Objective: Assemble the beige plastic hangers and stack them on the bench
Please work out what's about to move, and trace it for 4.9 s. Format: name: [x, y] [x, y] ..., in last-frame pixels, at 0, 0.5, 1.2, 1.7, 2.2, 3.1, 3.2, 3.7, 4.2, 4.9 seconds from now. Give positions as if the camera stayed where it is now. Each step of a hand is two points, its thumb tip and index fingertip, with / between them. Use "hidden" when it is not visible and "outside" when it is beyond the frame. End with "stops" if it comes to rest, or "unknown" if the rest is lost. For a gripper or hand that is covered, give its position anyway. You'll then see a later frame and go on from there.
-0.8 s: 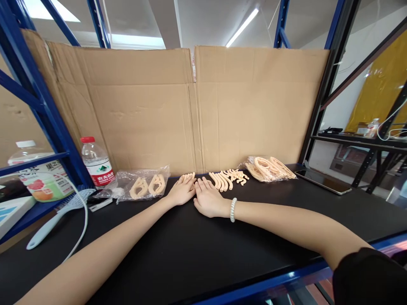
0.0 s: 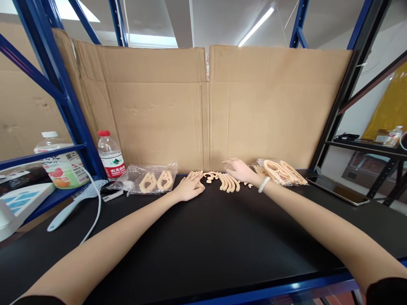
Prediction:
beige hanger hook: hidden hidden hidden hidden [217, 162] [219, 186] [221, 184] [227, 187] [227, 188] [224, 189]
beige hanger arm: hidden hidden hidden [189, 180] [183, 183] [201, 195] [202, 190] [199, 191] [200, 195] [200, 200]
left hand: [204, 187]/[204, 174] [204, 205]/[208, 199] [203, 205]/[208, 203] [183, 194]/[191, 186] [185, 194]/[189, 199] [209, 203]/[203, 197] [210, 203]/[200, 194] [215, 206]/[210, 200] [218, 209]/[213, 203] [218, 210]/[215, 206]
right hand: [226, 168]/[221, 164] [238, 182]/[237, 170] [222, 177]/[218, 178] [213, 178]/[212, 179] [220, 164]/[218, 165] [220, 204]/[225, 194] [220, 204]/[225, 192] [220, 201]/[221, 200] [221, 204]/[220, 205] [219, 206]/[219, 207]

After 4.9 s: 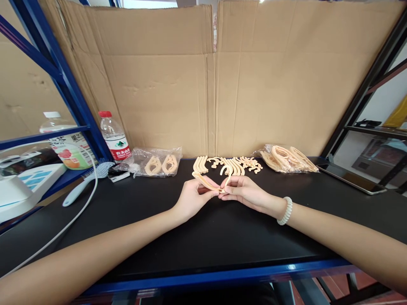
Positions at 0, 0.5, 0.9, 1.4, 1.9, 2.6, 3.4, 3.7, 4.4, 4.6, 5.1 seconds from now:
beige hanger hook: [229, 172] [230, 178] [233, 178] [235, 173] [222, 171] [216, 167] [215, 167] [214, 164] [215, 169] [214, 173] [213, 179]
beige hanger arm: [204, 182] [204, 184] [206, 189] [199, 178] [200, 178] [195, 175] [192, 174] [191, 173] [194, 176] [197, 176] [200, 178]
beige hanger arm: hidden hidden hidden hidden hidden hidden [223, 153] [213, 149] [237, 160] [236, 167] [231, 176]
left hand: [222, 192]/[219, 189] [224, 194]/[220, 191] [222, 194]/[220, 191] [222, 189]/[217, 188] [225, 193]/[215, 190] [220, 185]/[219, 183] [219, 184]/[218, 183] [217, 183]/[216, 181] [221, 188]/[213, 185] [221, 191]/[208, 185] [223, 194]/[208, 184]
right hand: [224, 189]/[224, 189] [221, 189]/[224, 190] [221, 189]/[225, 189] [223, 187]/[222, 187] [222, 183]/[224, 188] [228, 173]/[225, 176] [216, 149]/[220, 151] [212, 142]/[216, 144] [231, 175]/[232, 174] [227, 183]/[224, 180] [223, 194]/[220, 189]

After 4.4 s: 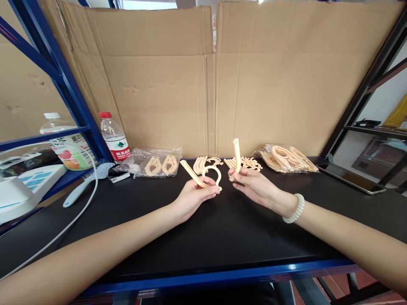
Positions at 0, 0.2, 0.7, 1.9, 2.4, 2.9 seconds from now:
beige hanger hook: [216, 169] [214, 173] [213, 179] [210, 165] [218, 169] [220, 165]
beige hanger arm: [194, 176] [197, 176] [200, 178] [187, 174] [203, 186] [203, 177]
beige hanger arm: [237, 160] [236, 167] [232, 176] [230, 178] [238, 181] [235, 181]
left hand: [221, 188]/[214, 186] [222, 191]/[208, 185] [223, 194]/[209, 184] [210, 177]/[196, 177] [201, 192]/[199, 185] [197, 182]/[196, 179]
right hand: [232, 175]/[232, 174] [227, 183]/[224, 180] [223, 194]/[221, 189] [239, 171]/[239, 170] [248, 176]/[255, 172] [250, 189]/[254, 184]

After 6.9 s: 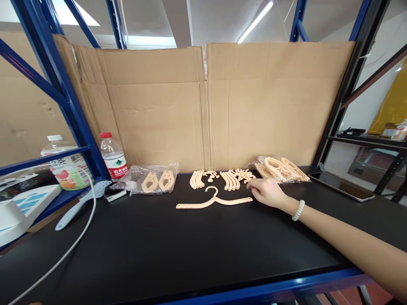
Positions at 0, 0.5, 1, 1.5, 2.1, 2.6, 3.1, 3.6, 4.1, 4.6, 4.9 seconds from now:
beige hanger hook: hidden hidden hidden hidden [228, 168] [236, 179] [245, 177] [236, 192] [231, 199] [233, 197] [235, 195]
beige hanger arm: hidden hidden hidden hidden [188, 181] [192, 167] [196, 191] [199, 212] [203, 222] [204, 221] [201, 214]
right hand: [255, 188]/[248, 191] [254, 189]/[247, 191] [220, 174]/[212, 172] [212, 179]/[210, 179] [226, 169]/[224, 168] [237, 180]/[232, 180] [237, 193]/[237, 190] [230, 216]/[226, 214] [229, 220]/[227, 220] [228, 224]/[230, 220] [227, 222]/[232, 221]

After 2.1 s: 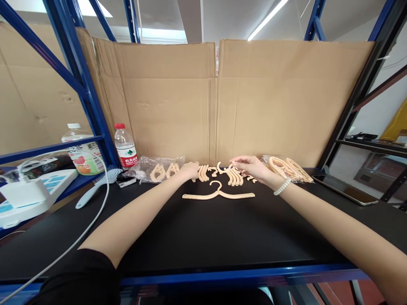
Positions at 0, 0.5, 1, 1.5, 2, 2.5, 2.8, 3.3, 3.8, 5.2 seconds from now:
beige hanger hook: [233, 164] [241, 173] [250, 173] [241, 185] [236, 191] [238, 189] [240, 188] [234, 186] [230, 188] [221, 184]
beige hanger arm: [194, 174] [198, 160] [203, 182] [205, 201] [209, 210] [210, 208] [208, 203] [206, 200] [207, 198] [201, 194]
left hand: [201, 175]/[198, 171] [200, 168]/[198, 160] [215, 186]/[210, 186] [224, 207]/[220, 204] [227, 213]/[224, 212] [229, 216]/[225, 214] [232, 215]/[227, 214] [230, 213]/[219, 210] [233, 213]/[233, 212] [227, 206]/[223, 204]
right hand: [232, 164]/[230, 164] [242, 174]/[237, 174] [241, 187]/[242, 184] [234, 206]/[231, 205] [233, 210]/[231, 210] [233, 213]/[234, 210] [232, 211]/[235, 211] [232, 203]/[235, 214] [231, 201]/[227, 201] [246, 169]/[244, 171]

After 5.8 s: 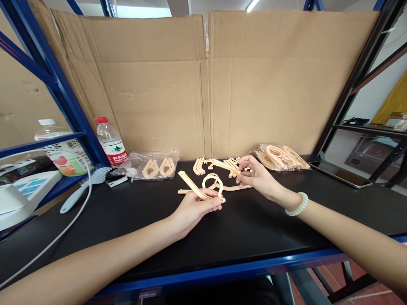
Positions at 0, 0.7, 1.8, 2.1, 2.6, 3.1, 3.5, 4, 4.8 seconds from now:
beige hanger hook: [218, 177] [216, 189] [216, 192] [217, 195] [214, 180] [211, 176] [210, 172] [225, 141] [221, 171]
beige hanger arm: [196, 189] [196, 192] [198, 192] [198, 194] [194, 189] [192, 187] [186, 182] [206, 170] [204, 195]
beige hanger arm: [228, 167] [232, 175] [231, 180] [231, 180] [233, 176] [240, 185] [228, 194] [236, 171] [233, 192]
left hand: [224, 200]/[219, 198] [225, 205]/[221, 201] [225, 208]/[222, 204] [226, 209]/[225, 206] [221, 197]/[219, 196] [220, 196]/[216, 195] [210, 188]/[207, 186] [196, 170]/[191, 169] [190, 196]/[191, 199]
right hand: [237, 179]/[238, 165] [228, 194]/[224, 186] [227, 202]/[223, 197] [227, 204]/[224, 197] [222, 199]/[222, 193] [231, 186]/[233, 185] [235, 195]/[231, 194] [243, 175]/[239, 178] [238, 196]/[239, 198]

